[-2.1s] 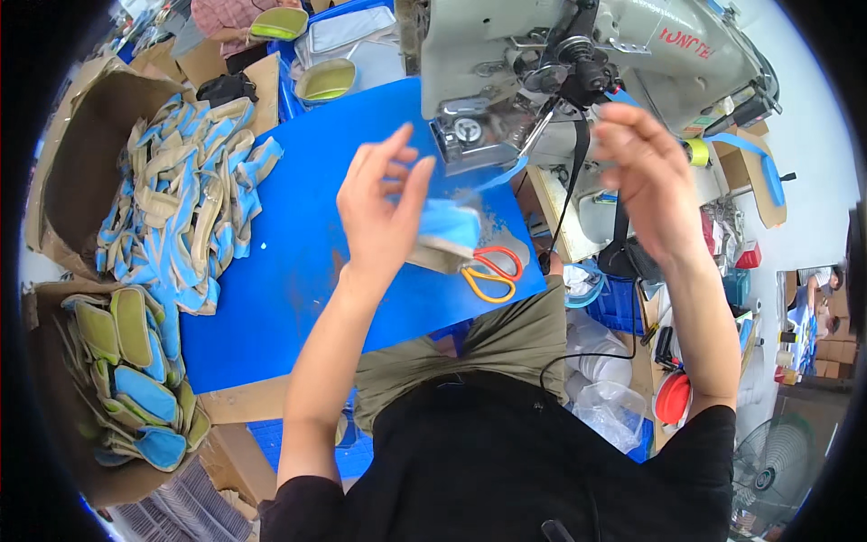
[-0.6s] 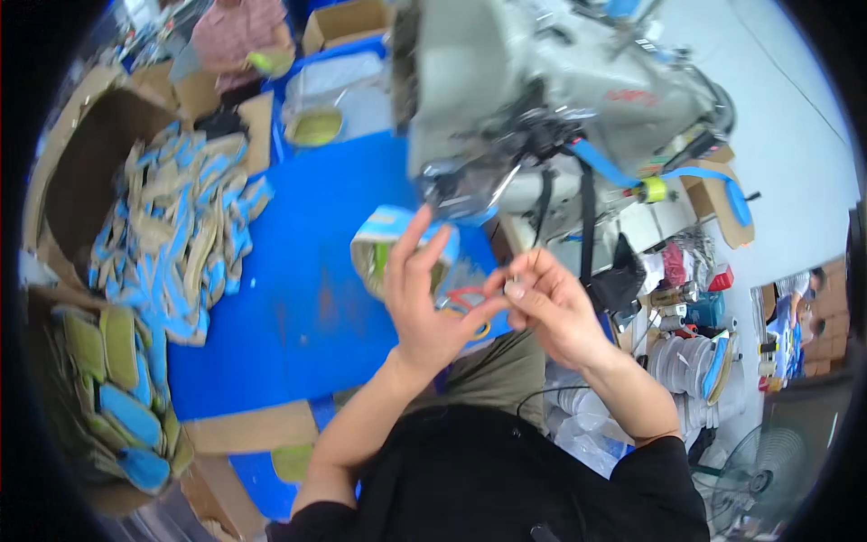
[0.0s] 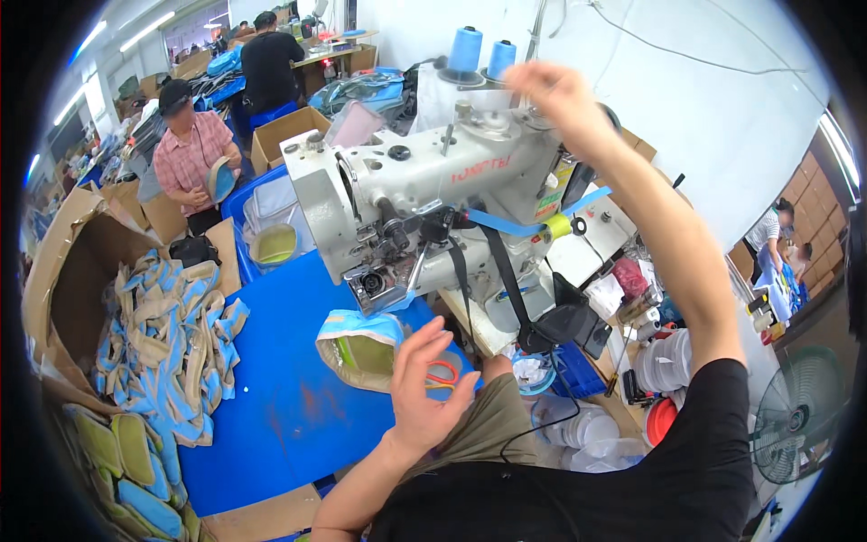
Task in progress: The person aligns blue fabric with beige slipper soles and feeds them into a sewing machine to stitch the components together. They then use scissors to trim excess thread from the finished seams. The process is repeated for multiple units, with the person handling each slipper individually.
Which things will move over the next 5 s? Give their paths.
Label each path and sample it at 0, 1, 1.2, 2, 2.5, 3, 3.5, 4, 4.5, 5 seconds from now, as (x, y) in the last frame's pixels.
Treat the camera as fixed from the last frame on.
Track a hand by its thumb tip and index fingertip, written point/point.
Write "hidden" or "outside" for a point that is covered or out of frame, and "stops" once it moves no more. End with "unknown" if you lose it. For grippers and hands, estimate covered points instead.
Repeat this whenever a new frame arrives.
bobbin wound with blue thread: hidden (516, 370) (506, 361) (519, 450) (495, 382) (508, 391) (508, 381) (510, 376) stops
left hand: (469, 375)/(446, 335) (513, 369)/(515, 352) (502, 361)/(500, 341) (515, 442)/(518, 437) (504, 389)/(496, 367) (508, 387)/(514, 373) (507, 386)/(507, 371) (510, 379)/(510, 360) stops
right hand: (511, 82)/(504, 81) (490, 118)/(486, 106) (490, 131)/(486, 113) (520, 122)/(525, 122) (491, 113)/(497, 113) (488, 104)/(500, 105) (499, 113)/(517, 110) (494, 106)/(510, 105) stops

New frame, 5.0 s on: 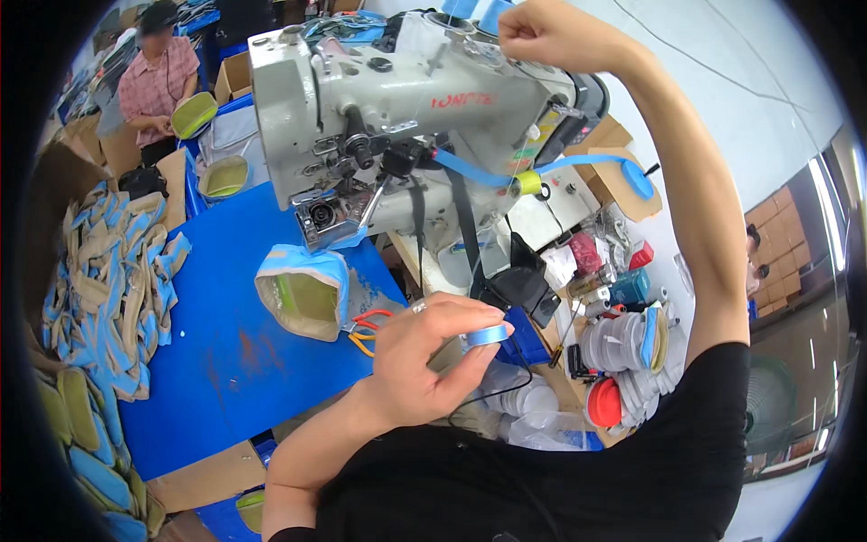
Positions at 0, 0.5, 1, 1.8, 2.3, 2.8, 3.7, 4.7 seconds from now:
scissors with red and yellow handles: (356, 329) (356, 329) (360, 331) (364, 334) (501, 283) (475, 215) (376, 325) (376, 325)
bobbin wound with blue thread: (488, 335) (472, 329) (423, 355) hidden hidden hidden (339, 245) (321, 214)
left hand: (486, 330)/(491, 312) (479, 334)/(478, 310) (439, 352)/(436, 326) unknown
right hand: (509, 49)/(519, 50) (491, 44)/(471, 42) (508, 44)/(497, 36) (379, 360)/(379, 327) (557, 316)/(449, 277) (459, 257)/(451, 220) (352, 262)/(352, 250) (329, 229)/(328, 214)

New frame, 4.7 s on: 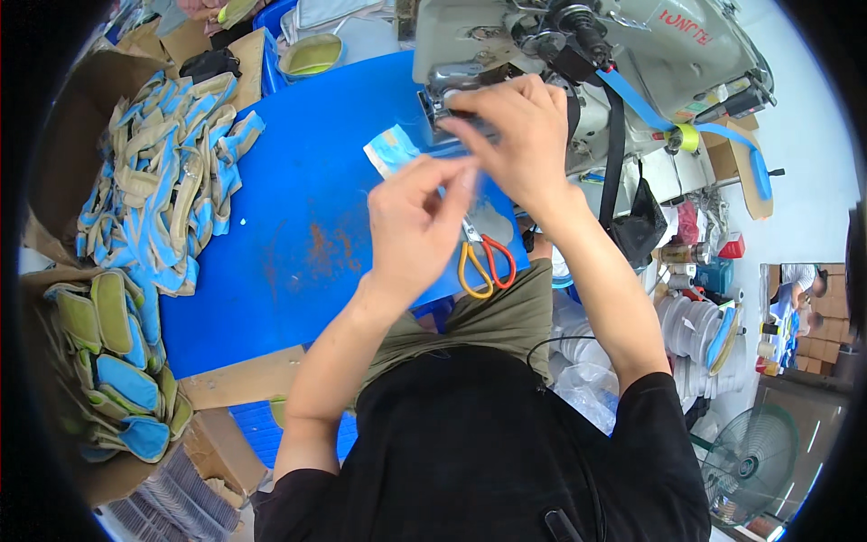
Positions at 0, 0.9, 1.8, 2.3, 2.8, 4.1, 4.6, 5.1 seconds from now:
blue and beige fabric piece with green lining: (398, 157) (420, 221) (440, 179) stops
scissors with red and yellow handles: (477, 244) (477, 244) (477, 244) (477, 244) (477, 244) (476, 251) (514, 217) (512, 211)
left hand: (469, 183)/(474, 173) (391, 124)/(376, 94) (431, 140)/(422, 140) (437, 139)/(426, 140) (417, 142)/(410, 146) (431, 155)/(424, 164) (419, 153)/(414, 163) (413, 155)/(400, 155)
right hand: (458, 122)/(462, 104) (425, 281)/(422, 277) unknown

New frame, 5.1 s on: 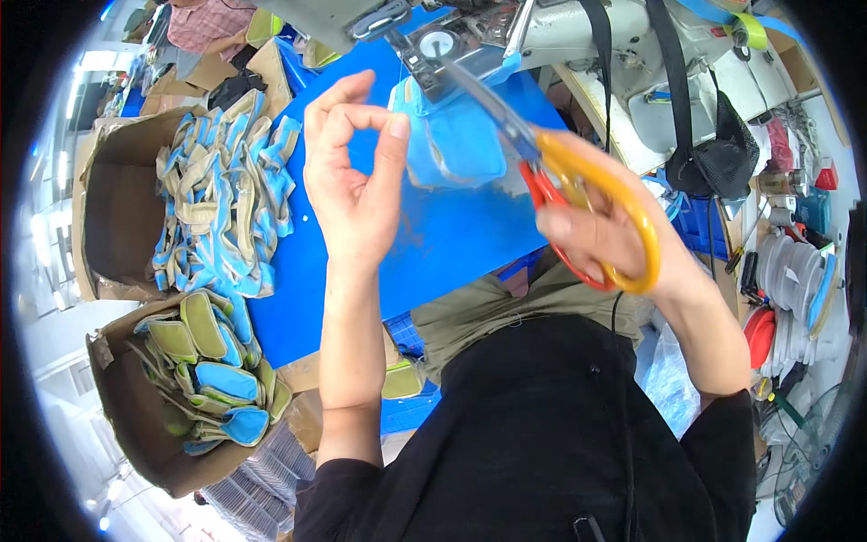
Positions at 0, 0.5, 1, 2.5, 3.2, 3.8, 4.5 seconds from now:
blue and beige fabric piece with green lining: (450, 135) (450, 135) (450, 135) (450, 135) (450, 135) (450, 135) (441, 157)
scissors with red and yellow handles: (539, 160) (514, 121) (513, 115) hidden (489, 199) stops
blue binding tape: (704, 11) (704, 11) (704, 11) (704, 11) (704, 11) (704, 11) outside
metal tape folder attachment: (520, 27) (520, 27) (520, 27) (520, 27) (520, 27) (520, 27) (492, 28)
left hand: (407, 122)/(392, 127) (385, 94)/(377, 94) (405, 72)/(394, 66) (414, 202)/(403, 205) (348, 96)/(369, 97) (363, 94)/(340, 89) (448, 138)/(435, 129)
right hand: (534, 219)/(515, 157) (532, 138)/(550, 173) (532, 159)/(492, 128) (444, 157)/(436, 130) (469, 126)/(460, 47) (576, 79)/(572, 51) (485, 40)/(482, 86)

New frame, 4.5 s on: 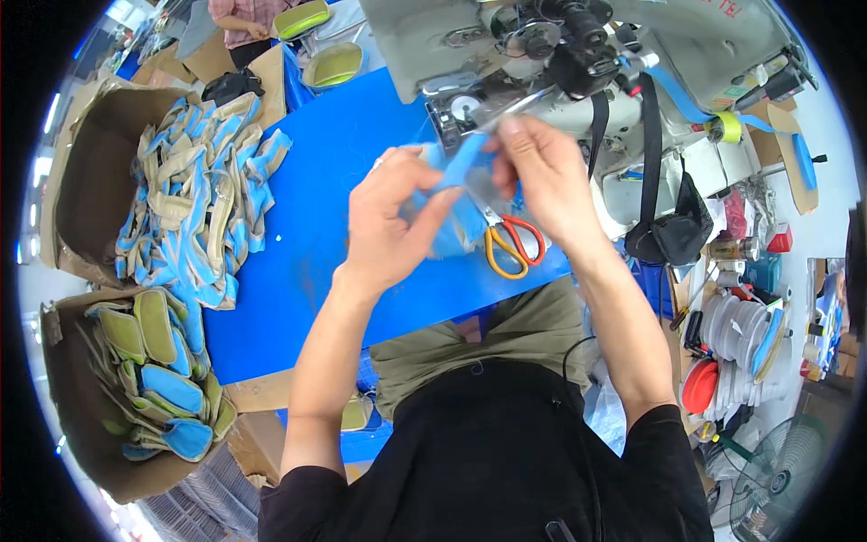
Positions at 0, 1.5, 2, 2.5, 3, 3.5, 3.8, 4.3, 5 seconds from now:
blue and beige fabric piece with green lining: (447, 210) (384, 221) (350, 246) (409, 197) (438, 165) (451, 165) (451, 174) (429, 170) (438, 171)
blue binding tape: (679, 98) (659, 87) (648, 101) (673, 111) (684, 121) (685, 140) (681, 145) (689, 127) (671, 128)
metal tape folder attachment: (520, 107) (493, 109) stops
left hand: (455, 194)/(447, 185) (365, 217)/(353, 216) (353, 185)/(328, 183) (433, 154)/(419, 144) (420, 133)/(417, 106) (408, 154)/(398, 99) (409, 123)/(407, 110) (408, 98)/(412, 70) (412, 94)/(410, 72)
right hand: (509, 115)/(492, 152) (639, 91)/(647, 98) (652, 91)/(662, 102) (712, 127)/(715, 143) (739, 157)/(740, 174) (732, 182)/(732, 202) (726, 188)/(728, 210) (717, 175)/(720, 198) (718, 167)/(723, 188)

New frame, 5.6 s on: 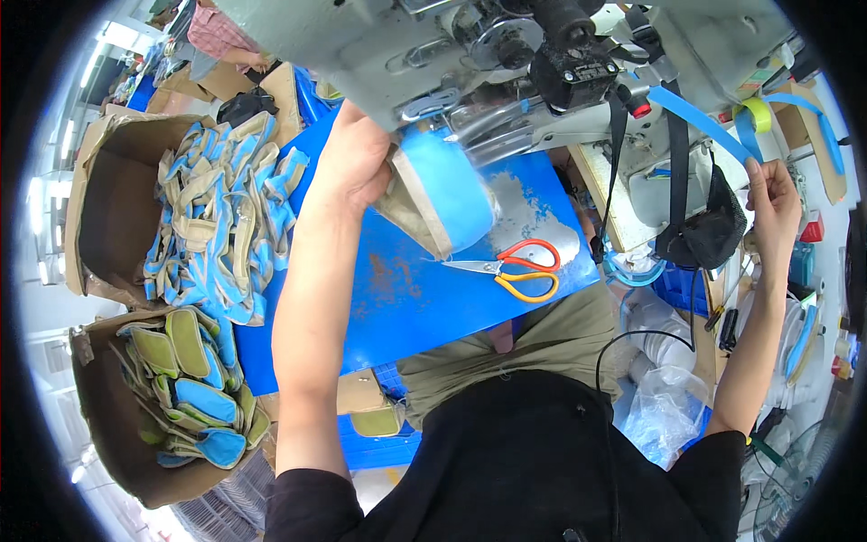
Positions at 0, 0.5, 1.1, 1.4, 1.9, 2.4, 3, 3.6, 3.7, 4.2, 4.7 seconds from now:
blue and beige fabric piece with green lining: (438, 192) (441, 192) (434, 200) (430, 187) (433, 181) (431, 176) (432, 194) (425, 189) (425, 189) (435, 190) (417, 189)
left hand: (415, 97)/(414, 77) (426, 161)/(433, 156) (396, 152)/(422, 143) (428, 171)/(430, 155) (440, 165)/(447, 160) (468, 169)/(457, 158) (396, 155)/(420, 148) (448, 194)/(441, 176) (456, 201)/(445, 182) (459, 184)/(455, 169) (439, 172)/(432, 153)
right hand: (752, 161)/(755, 182) (631, 236)/(635, 213) (469, 198)/(454, 182) (468, 214)/(459, 197) (478, 209)/(473, 193) (481, 209)/(476, 193) (471, 198)/(465, 172) (470, 202)/(464, 179) (470, 201)/(467, 179) (473, 205)/(468, 180) (449, 196)/(454, 177)

